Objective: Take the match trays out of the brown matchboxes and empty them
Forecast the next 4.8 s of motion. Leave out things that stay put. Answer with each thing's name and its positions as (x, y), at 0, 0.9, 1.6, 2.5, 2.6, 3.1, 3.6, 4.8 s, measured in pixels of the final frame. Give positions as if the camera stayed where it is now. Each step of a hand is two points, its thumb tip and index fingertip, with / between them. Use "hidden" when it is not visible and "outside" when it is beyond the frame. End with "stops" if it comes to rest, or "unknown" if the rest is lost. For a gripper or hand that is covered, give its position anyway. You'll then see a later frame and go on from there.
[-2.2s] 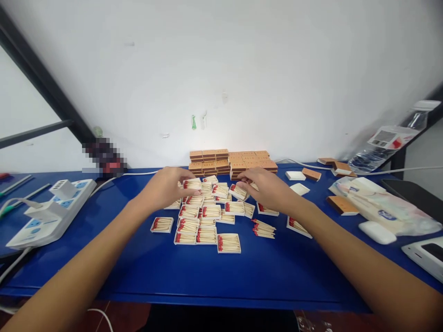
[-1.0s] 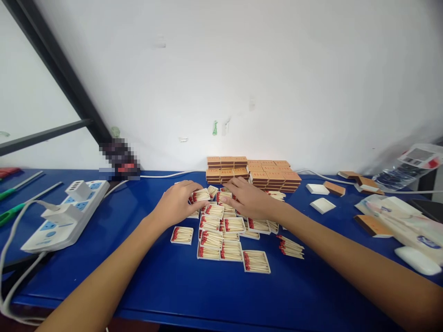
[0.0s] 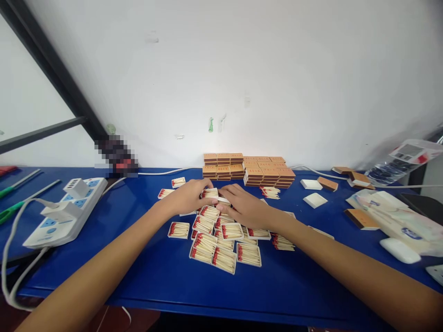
white match tray: (211, 194) (226, 187) (226, 192) (217, 183) (217, 183) (217, 183) (224, 176) (309, 184)
left hand: (217, 200)/(213, 193) (232, 195)/(229, 189) (223, 197)/(221, 193) (213, 178)/(209, 183) (213, 177)/(208, 182) (209, 182)/(206, 185) (209, 188)/(209, 188) (223, 197)/(219, 194)
right hand: (218, 207)/(214, 198) (235, 193)/(231, 185) (232, 196)/(227, 190) (222, 183)/(221, 178) (222, 182)/(220, 178) (220, 188)/(222, 180) (228, 181)/(227, 175) (319, 186)/(323, 186)

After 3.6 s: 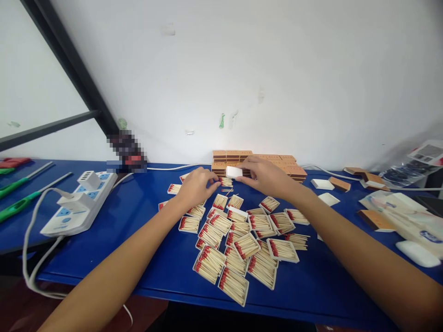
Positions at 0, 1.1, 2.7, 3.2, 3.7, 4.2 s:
white match tray: (234, 172) (321, 182) (326, 179) (322, 153) (283, 152) (277, 153)
white match tray: (322, 184) (322, 184) (322, 184) (313, 157) (261, 155) (261, 155)
left hand: (219, 183)/(218, 184) (233, 193)/(229, 190) (220, 187)/(218, 187) (222, 186)/(219, 185) (219, 189)/(214, 189) (220, 189)/(214, 190)
right hand: (238, 177)/(237, 171) (332, 184)/(337, 185) (324, 184)/(321, 172) (309, 161)/(311, 150) (277, 159)/(276, 151) (268, 157)/(269, 155)

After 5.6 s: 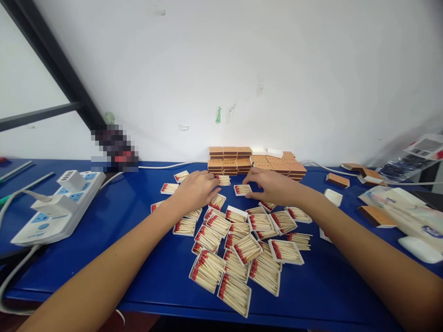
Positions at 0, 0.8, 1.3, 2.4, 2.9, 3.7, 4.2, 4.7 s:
white match tray: (242, 190) (238, 179) (237, 177) (280, 154) (260, 156) stops
left hand: (219, 188)/(214, 188) (221, 189)/(214, 191) (220, 190)/(214, 190) (230, 195)/(224, 189) (230, 196)/(223, 189) (230, 196)/(223, 188) (228, 190)/(222, 188) (228, 192)/(222, 189)
right hand: (246, 194)/(243, 188) (240, 172)/(239, 169) (241, 181)/(238, 175) (279, 157)/(278, 156) (262, 159)/(259, 162) (240, 186)/(242, 189) (233, 210)/(238, 209) (232, 209)/(237, 215)

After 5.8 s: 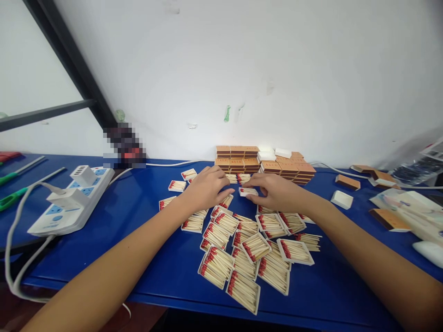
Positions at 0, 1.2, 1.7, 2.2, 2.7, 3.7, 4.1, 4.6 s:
white match tray: (248, 192) (246, 183) (247, 181) (250, 193) (249, 192) (252, 191) (271, 157) (272, 163)
right hand: (246, 196)/(241, 190) (247, 186)/(244, 179) (249, 186)/(243, 177) (248, 193)/(250, 195) (250, 197)/(247, 194) (252, 198)/(250, 192) (276, 160)/(275, 157) (278, 166)/(276, 166)

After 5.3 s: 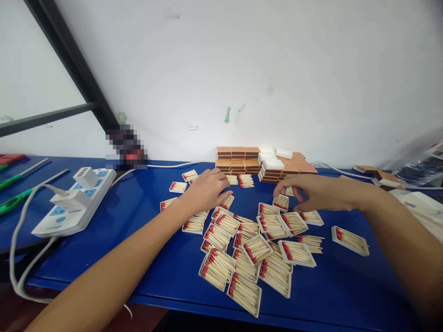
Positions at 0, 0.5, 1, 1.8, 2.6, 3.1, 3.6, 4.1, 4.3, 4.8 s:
white match tray: (280, 202) (275, 196) (270, 187) (269, 185) (278, 201) (279, 197) (277, 195) (300, 157) (297, 155) (286, 158)
right hand: (293, 211)/(276, 198) (277, 199)/(277, 198) (272, 186)/(275, 185) (272, 192)/(267, 184) (277, 208)/(276, 202) (281, 205)/(279, 199) (276, 202)/(276, 195) (304, 156)/(303, 155) (300, 159)/(300, 156) (289, 162)/(290, 165)

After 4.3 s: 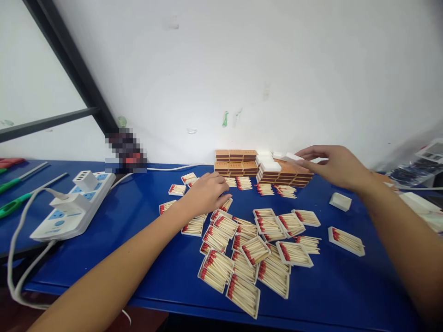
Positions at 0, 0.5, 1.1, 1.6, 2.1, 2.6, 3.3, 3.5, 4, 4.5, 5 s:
white match tray: (293, 158) (283, 160) stops
white match tray: (264, 213) (264, 213) (264, 213) (264, 213) (264, 213) (264, 213) (264, 213) (261, 211) (253, 200) (247, 187) (246, 186)
right hand: (297, 162)/(297, 159) (286, 165)/(288, 167) (283, 162)/(284, 160) (282, 162)/(286, 156) (288, 158)/(288, 159) (276, 169)/(275, 170) (260, 210)/(264, 213) (258, 206)/(263, 212) (252, 207)/(250, 200) (252, 182)/(247, 177) (248, 187)/(242, 180)

